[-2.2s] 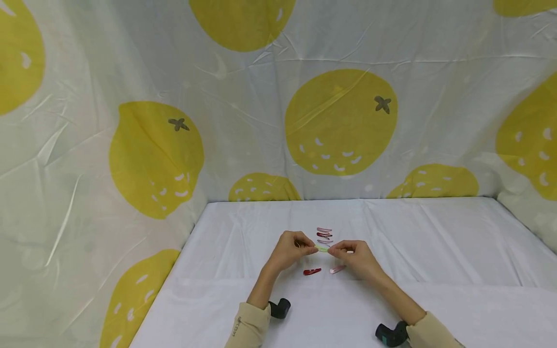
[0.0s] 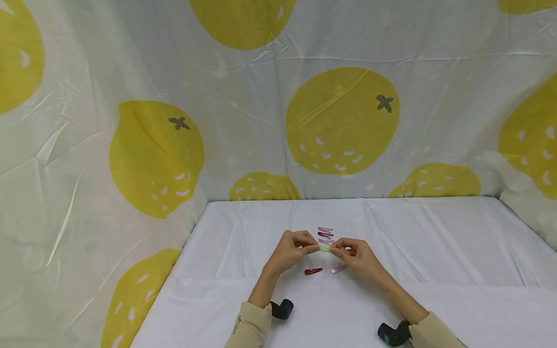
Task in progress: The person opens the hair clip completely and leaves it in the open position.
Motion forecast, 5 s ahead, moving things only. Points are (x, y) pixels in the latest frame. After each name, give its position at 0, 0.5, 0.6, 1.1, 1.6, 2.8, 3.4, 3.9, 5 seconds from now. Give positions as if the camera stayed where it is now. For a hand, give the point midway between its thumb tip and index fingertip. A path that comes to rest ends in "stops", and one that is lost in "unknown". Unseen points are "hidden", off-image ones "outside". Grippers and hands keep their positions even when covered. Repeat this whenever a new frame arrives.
left hand: (315, 250) (314, 248) (313, 248) (314, 250) (314, 250) (316, 245) (308, 248) (302, 268) (304, 273)
right hand: (325, 252) (325, 251) (326, 251) (328, 252) (327, 252) (331, 246) (334, 246) (330, 258) (312, 274)

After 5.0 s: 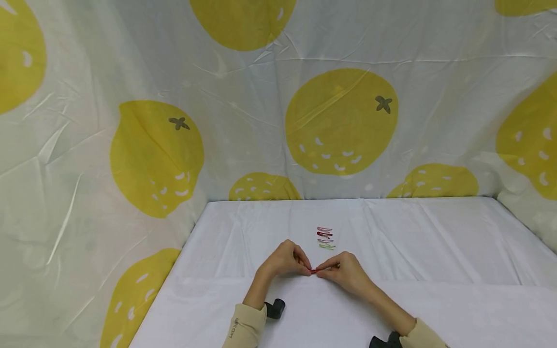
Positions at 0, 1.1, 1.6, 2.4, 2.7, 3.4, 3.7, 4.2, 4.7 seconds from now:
red hair clip: (313, 272) (322, 252) (322, 248) (321, 251) (322, 248) (321, 246) (321, 246) (323, 251) (326, 251)
left hand: (304, 273) (314, 255) (312, 250) (312, 252) (315, 249) (313, 246) (313, 246) (313, 251) (315, 251)
right hand: (311, 273) (325, 252) (324, 248) (324, 254) (324, 252) (323, 250) (322, 250) (324, 251) (328, 252)

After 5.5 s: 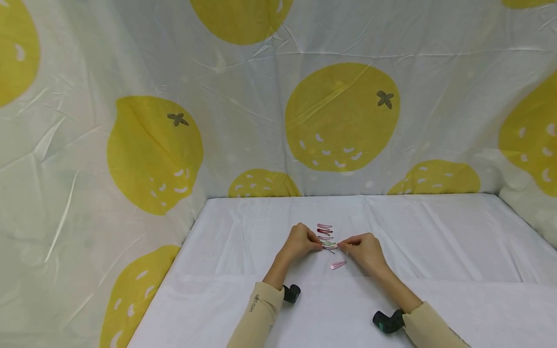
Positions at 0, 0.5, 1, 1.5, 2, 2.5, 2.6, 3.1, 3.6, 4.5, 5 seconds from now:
pink hair clip: (338, 264) (338, 264) (334, 261) (331, 257) (332, 253) (330, 246) (330, 246) (330, 248) (331, 249) (328, 254) (329, 254)
left hand: (316, 247) (311, 254) (318, 263) (323, 257) (324, 253) (320, 248) (320, 247) (320, 250) (320, 249) (316, 256) (317, 254)
right hand: (335, 247) (340, 256) (334, 265) (332, 264) (333, 259) (330, 251) (330, 250) (330, 254) stops

